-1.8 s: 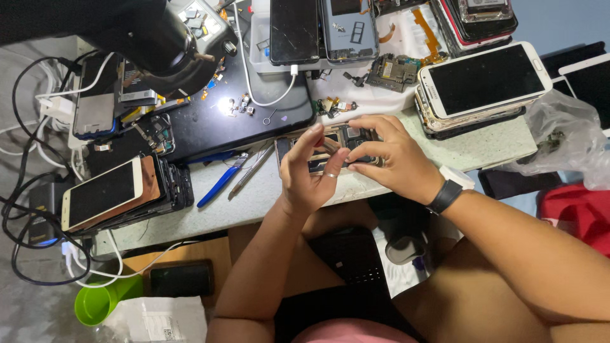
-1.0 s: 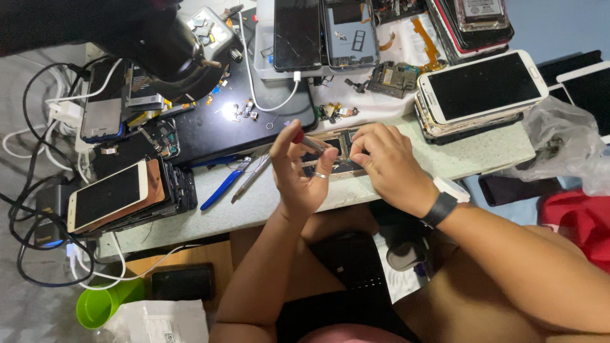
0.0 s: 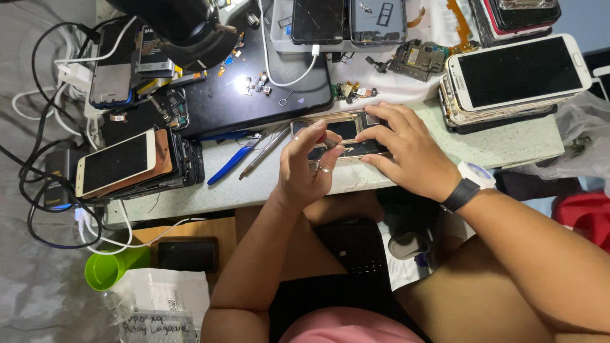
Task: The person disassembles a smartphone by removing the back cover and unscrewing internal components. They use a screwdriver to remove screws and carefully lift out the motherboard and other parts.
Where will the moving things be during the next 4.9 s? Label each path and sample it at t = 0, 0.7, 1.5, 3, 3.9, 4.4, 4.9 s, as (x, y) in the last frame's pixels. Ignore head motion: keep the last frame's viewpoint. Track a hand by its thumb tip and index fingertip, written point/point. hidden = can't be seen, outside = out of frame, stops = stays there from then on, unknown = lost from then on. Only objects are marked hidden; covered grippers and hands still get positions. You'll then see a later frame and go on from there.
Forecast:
small screwdriver with red cap: (329, 142) (343, 142) hidden hidden hidden hidden hidden
opened gold-framed smartphone: (341, 137) (344, 134) (367, 130) (362, 133) stops
left hand: (340, 148)/(322, 124) (349, 153)/(347, 137) (363, 151)/(368, 129) (367, 153)/(382, 121) (364, 151)/(373, 118) (368, 148)/(372, 113) (369, 149)/(376, 113)

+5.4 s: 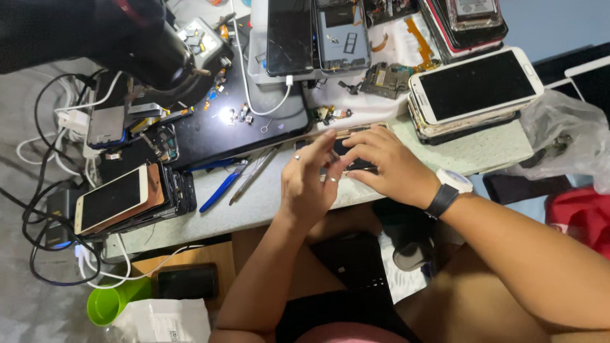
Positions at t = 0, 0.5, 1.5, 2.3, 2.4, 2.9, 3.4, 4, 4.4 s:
small screwdriver with red cap: (331, 155) (323, 152) (299, 157) (310, 162) (310, 163) (305, 160) (310, 158) (312, 159) (319, 157)
opened gold-framed smartphone: (343, 152) (343, 152) (342, 151) (346, 152) (346, 152) (345, 152) (352, 152) stops
left hand: (344, 159)/(329, 131) (339, 156)/(309, 131) (309, 161)/(284, 137) (315, 166)/(302, 144) (316, 166)/(304, 145) (320, 163)/(296, 140) (320, 166)/(305, 140) (321, 163)/(302, 137) (323, 165)/(311, 140)
right hand: (353, 177)/(349, 161) (351, 170)/(353, 161) (351, 177)/(344, 162) (350, 176)/(345, 162) (351, 176)/(345, 162) (350, 175)/(344, 162) (357, 176)/(351, 163) (345, 180)/(338, 167) (344, 179)/(337, 166)

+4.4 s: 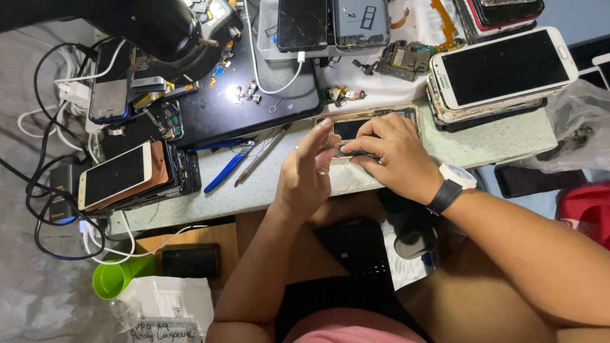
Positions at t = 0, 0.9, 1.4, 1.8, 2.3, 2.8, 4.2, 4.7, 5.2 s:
small screwdriver with red cap: (330, 141) hidden hidden (335, 142) (329, 141) (329, 142) (306, 133) (317, 135) (328, 133)
left hand: (334, 149)/(323, 122) (341, 149)/(335, 121) (345, 147)/(343, 120) (340, 150)/(333, 124) (338, 152)/(324, 123) (341, 152)/(326, 122) (329, 140)/(286, 109) (334, 142)/(300, 111) (337, 140)/(316, 113)
right hand: (354, 165)/(347, 151) (352, 164)/(347, 150) (353, 164)/(348, 148) (352, 163)/(347, 147) (353, 162)/(349, 145) (353, 162)/(347, 141) (355, 153)/(356, 148) (357, 149)/(350, 140) (359, 157)/(353, 143)

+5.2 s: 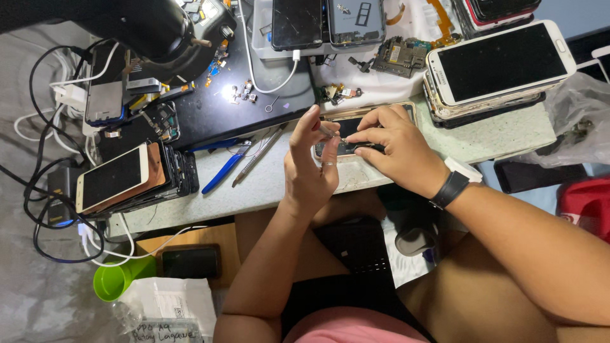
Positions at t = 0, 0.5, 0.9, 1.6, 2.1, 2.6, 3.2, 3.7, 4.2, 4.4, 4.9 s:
small screwdriver with red cap: (325, 131) (330, 131) (346, 132) hidden hidden (340, 128) (337, 123) (345, 120) (338, 124) (338, 126) (327, 127)
left hand: (335, 137)/(312, 110) (338, 138)/(322, 107) (347, 141)/(352, 109) (348, 140)/(351, 106) (350, 136)/(344, 103) (352, 135)/(341, 103) (348, 135)/(338, 99) (352, 137)/(344, 99) (346, 133)/(335, 94) (347, 132)/(330, 97) (342, 128)/(315, 99)

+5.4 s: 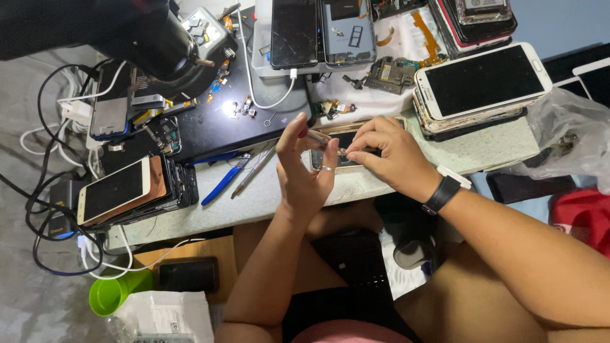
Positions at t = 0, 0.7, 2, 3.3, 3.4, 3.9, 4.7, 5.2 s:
small screwdriver with red cap: (317, 139) (291, 140) (319, 142) (315, 130) (317, 136) (313, 137) (315, 139) (317, 141)
left hand: (336, 141)/(299, 116) (310, 142)/(276, 118) (323, 150)/(322, 123) (324, 143)/(310, 108) (327, 143)/(316, 109) (324, 146)/(312, 110) (325, 146)/(310, 113) (325, 148)/(314, 116)
right hand: (351, 157)/(352, 152) (371, 129)/(364, 126) (352, 168)/(346, 154) stops

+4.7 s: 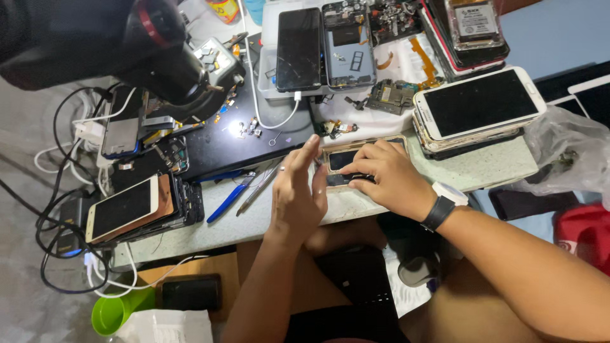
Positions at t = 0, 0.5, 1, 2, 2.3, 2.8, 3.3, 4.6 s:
small screwdriver with red cap: (317, 160) (320, 162) (313, 163) (312, 161) (315, 161) (295, 171) (301, 175) (310, 171)
left hand: (327, 166)/(313, 136) (326, 168)/(317, 139) (324, 166)/(302, 141) (327, 170)/(298, 140) (327, 171)/(301, 140) (305, 179)/(281, 151) (311, 183)/(293, 157) (320, 178)/(307, 153)
right hand: (350, 188)/(343, 174) (350, 188)/(342, 174) (346, 183)/(339, 170) (345, 172)/(340, 170) (347, 174)/(339, 171) (346, 187)/(336, 174) (342, 195)/(333, 179) (343, 194)/(334, 179)

